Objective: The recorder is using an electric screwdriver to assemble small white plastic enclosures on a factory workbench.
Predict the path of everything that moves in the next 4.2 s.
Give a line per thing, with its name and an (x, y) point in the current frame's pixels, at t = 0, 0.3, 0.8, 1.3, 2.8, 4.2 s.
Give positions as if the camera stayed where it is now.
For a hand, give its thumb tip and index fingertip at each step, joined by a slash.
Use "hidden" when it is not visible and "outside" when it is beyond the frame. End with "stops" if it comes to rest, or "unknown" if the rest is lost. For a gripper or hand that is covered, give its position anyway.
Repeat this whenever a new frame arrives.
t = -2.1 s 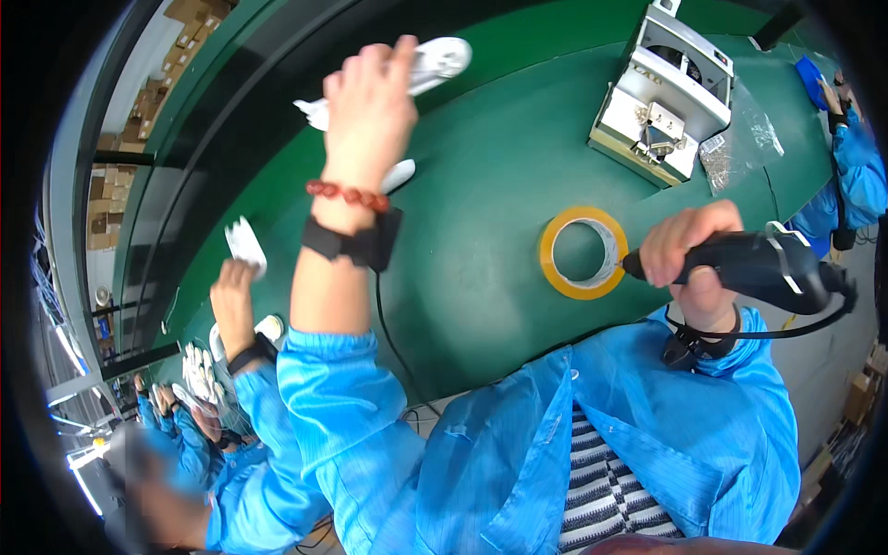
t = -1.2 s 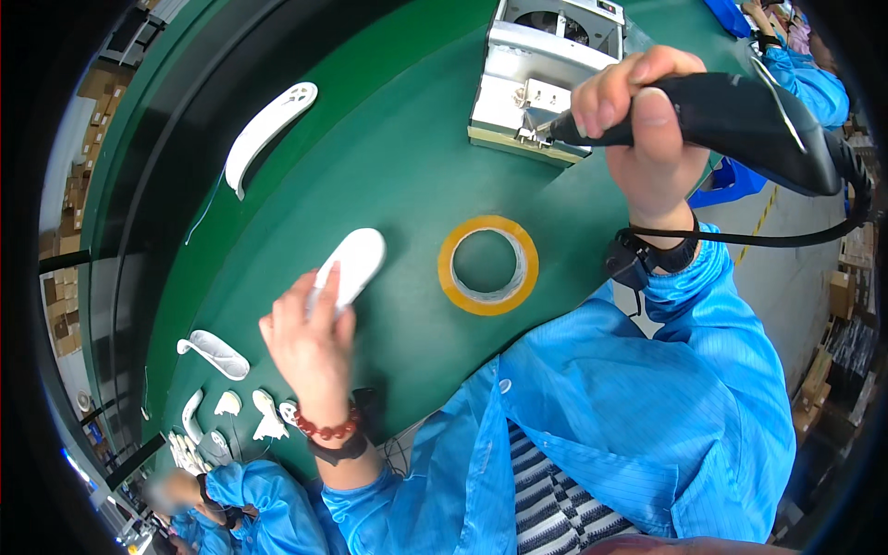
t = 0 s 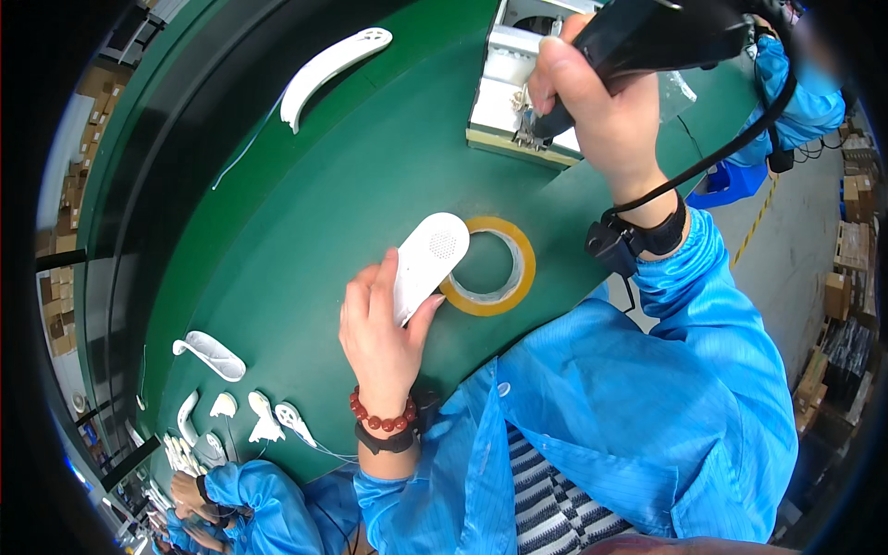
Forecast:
black electric screwdriver: (631, 49) (662, 119) (720, 123) (801, 98) (753, 60) hidden
white curved cover with speaker holes: (423, 266) (409, 262) (264, 215) (250, 138) hidden (240, 295)
white plastic housing with blue wire: hidden outside outside outside outside (395, 6)
left hand: (427, 301)/(393, 252) (417, 298)/(375, 257) (271, 240)/(237, 217) (250, 160)/(223, 140) (508, 25)/(498, 25) (340, 61)/(334, 65)
right hand: (550, 56)/(556, 58) (573, 113)/(580, 102) (683, 105)/(669, 95) unknown

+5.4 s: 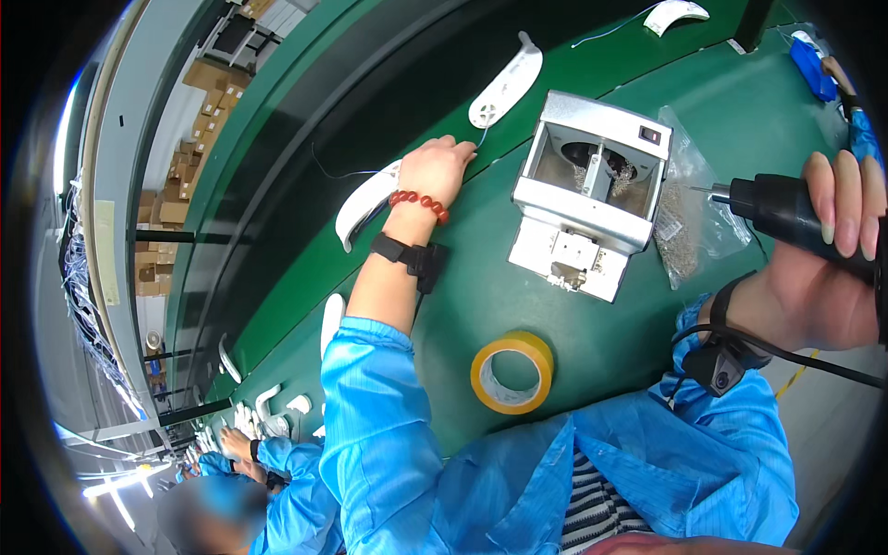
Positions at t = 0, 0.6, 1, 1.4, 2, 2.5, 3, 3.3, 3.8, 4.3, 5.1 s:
black electric screwdriver: (805, 215) (800, 213) (809, 261) (731, 404) (481, 508) (495, 437) (501, 406) (502, 415) (516, 403) (634, 286) (588, 243)
white plastic housing with blue wire: (506, 86) (554, 76) (554, 76) (554, 76) hidden hidden hidden hidden hidden hidden hidden
white plastic housing with blue wire: (364, 201) (364, 201) (343, 229) (355, 420) (487, 395) (505, 380) (504, 381) (505, 381) (509, 383) (514, 375) (509, 369)
left hand: (467, 157)/(463, 152) (382, 178)/(362, 170) (348, 271)/(324, 264) (372, 431)/(351, 427) (482, 432)/(435, 394) (517, 394)/(493, 363) (517, 395)/(492, 363) (516, 395)/(492, 366) (517, 396)/(497, 365) (514, 394)/(497, 361) (514, 390)/(494, 355)

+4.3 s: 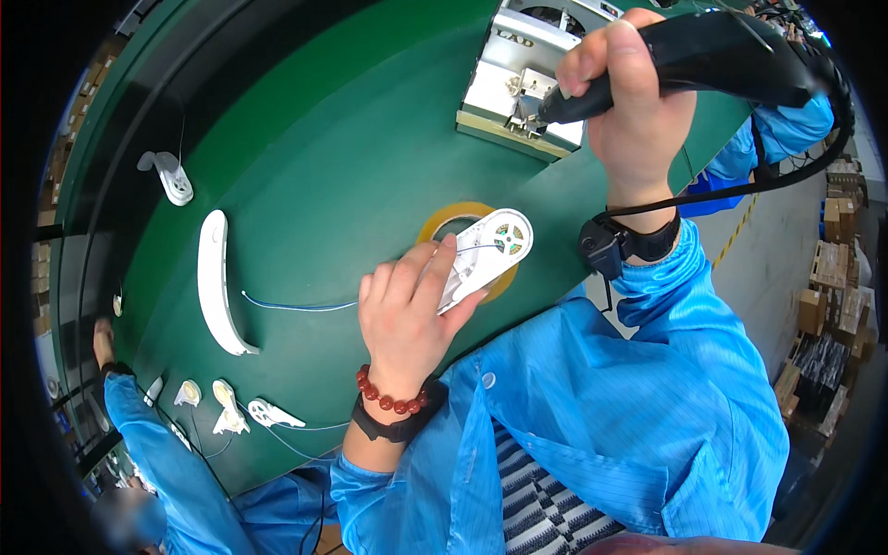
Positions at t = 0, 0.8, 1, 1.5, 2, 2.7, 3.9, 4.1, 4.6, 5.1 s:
black electric screwdriver: (680, 62) (612, 40) (612, 63) (634, 283) (631, 295) (625, 283) (656, 62) (649, 61) (633, 28) (615, 145)
right hand: (614, 33)/(615, 49) (549, 23)/(553, 40) (577, 39)/(566, 48) (619, 349)/(600, 245) (594, 351)/(588, 255) (576, 330)/(575, 240) (608, 46)/(599, 22) (607, 42)/(595, 30) (588, 14)/(589, 31) (523, 142)/(547, 115)

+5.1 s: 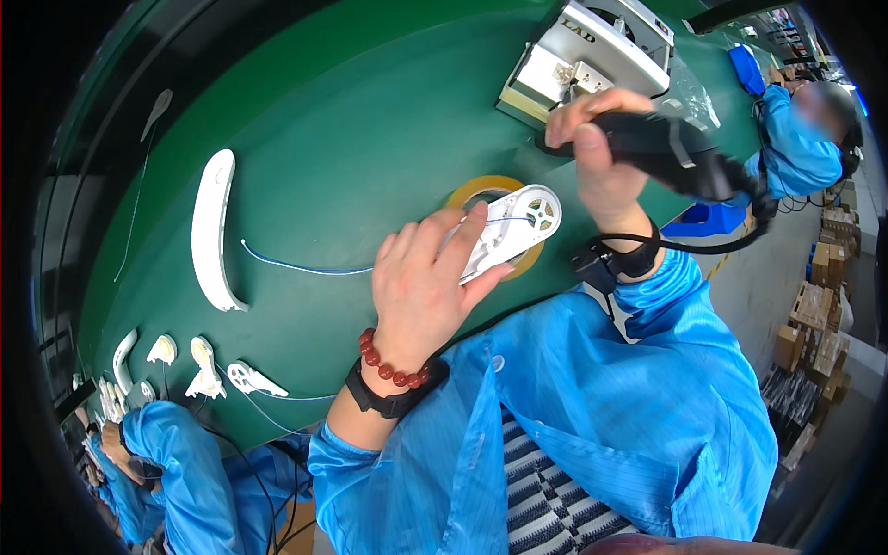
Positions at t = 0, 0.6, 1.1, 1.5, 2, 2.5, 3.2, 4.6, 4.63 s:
black electric screwdriver: (645, 146) (691, 256) (701, 308) (685, 321) (670, 302) (665, 281) (689, 363) (775, 229) (777, 214)
white plastic housing with blue wire: (499, 233) (480, 241) (490, 238) (490, 238) (470, 243) (471, 246) (448, 211) outside outside
white plastic housing with blue wire: hidden hidden (104, 201) (104, 201) (104, 201) (104, 201) (104, 201) (107, 121) (95, 150)
left hand: (495, 270)/(479, 212) (471, 257)/(467, 207) (457, 253)/(467, 233) (460, 256)/(479, 251) (474, 279)/(452, 216) (479, 278)/(453, 218) (414, 258)/(396, 186) unknown
right hand: (564, 128)/(588, 109) (744, 336)/(716, 216) (778, 416)/(784, 308) (738, 419)/(742, 310) (608, 343)/(600, 228) (568, 296)/(570, 214) (597, 395)/(632, 345) (753, 233)/(732, 192) (753, 210)/(740, 176)

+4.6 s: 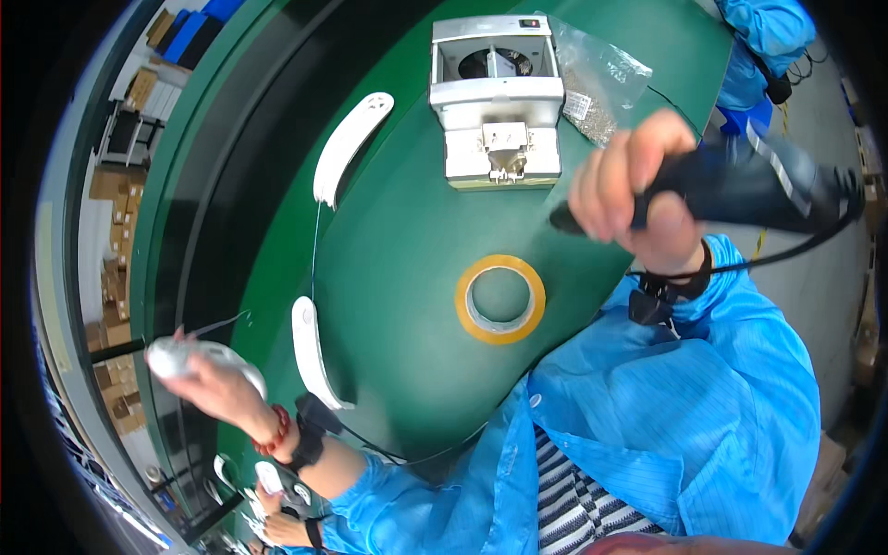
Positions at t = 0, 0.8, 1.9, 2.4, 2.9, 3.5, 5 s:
black electric screwdriver: (701, 187) (591, 82) (580, 76) (566, 230) (555, 353) (563, 353) (690, 168)
white curved cover with speaker holes: (309, 354) (309, 354) (242, 332) (307, 418) stops
white plastic housing with blue wire: (201, 361) (445, 403) (468, 332) (468, 332) (491, 331) (492, 338) (504, 352)
left hand: (187, 350)/(162, 340) (465, 427)/(446, 379) (275, 351)/(272, 344) (391, 393)/(340, 388) (519, 345)/(465, 306) (515, 347)/(464, 316) (517, 363)/(469, 341)
right hand: (655, 214)/(638, 172) (506, 109)/(509, 93) (501, 110)/(503, 105) (565, 239)/(505, 192) (508, 389)/(486, 301) (462, 380)/(462, 323) (577, 145)/(579, 156)

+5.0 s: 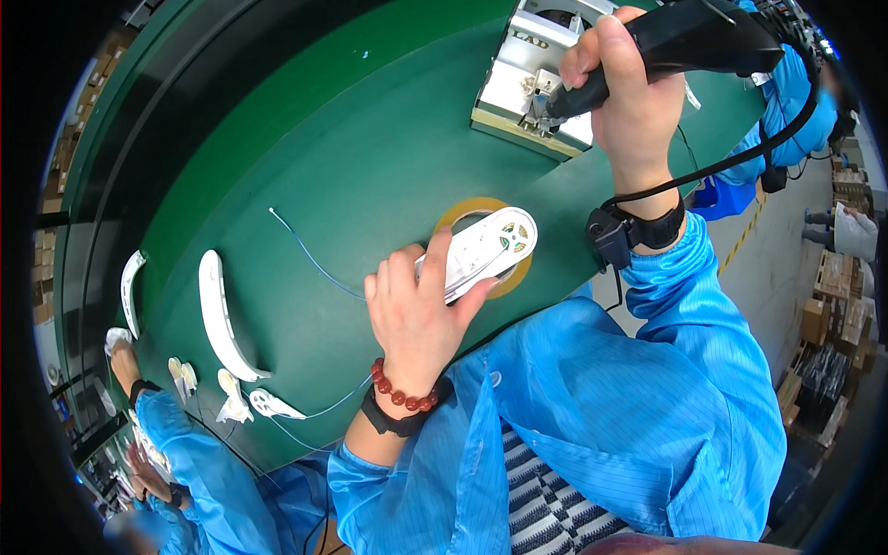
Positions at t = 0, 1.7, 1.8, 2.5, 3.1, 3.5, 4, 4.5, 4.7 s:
black electric screwdriver: (666, 53) (658, 160) (657, 161) (645, 166) (636, 161) (645, 208) (637, 188) (693, 88) (710, 96)
white plastic housing with blue wire: (475, 257) (466, 226) (466, 227) (466, 227) (471, 238) (472, 239) (470, 239) (469, 267) (474, 277)
left hand: (480, 282)/(445, 232) (489, 252)/(481, 239) (487, 253)/(481, 241) (491, 265)/(483, 233) (487, 268)/(463, 207) (487, 268)/(466, 208) (476, 270)/(462, 208) (486, 293)/(461, 236) (490, 304)/(467, 244)
right hand: (609, 24)/(606, 40) (723, 195)/(642, 120) (719, 191)/(638, 118) (665, 195)/(589, 131) (581, 200)/(556, 139) (547, 243)/(553, 177) (571, 249)/(554, 177) (645, 64)/(640, 41) (660, 67)/(654, 46)

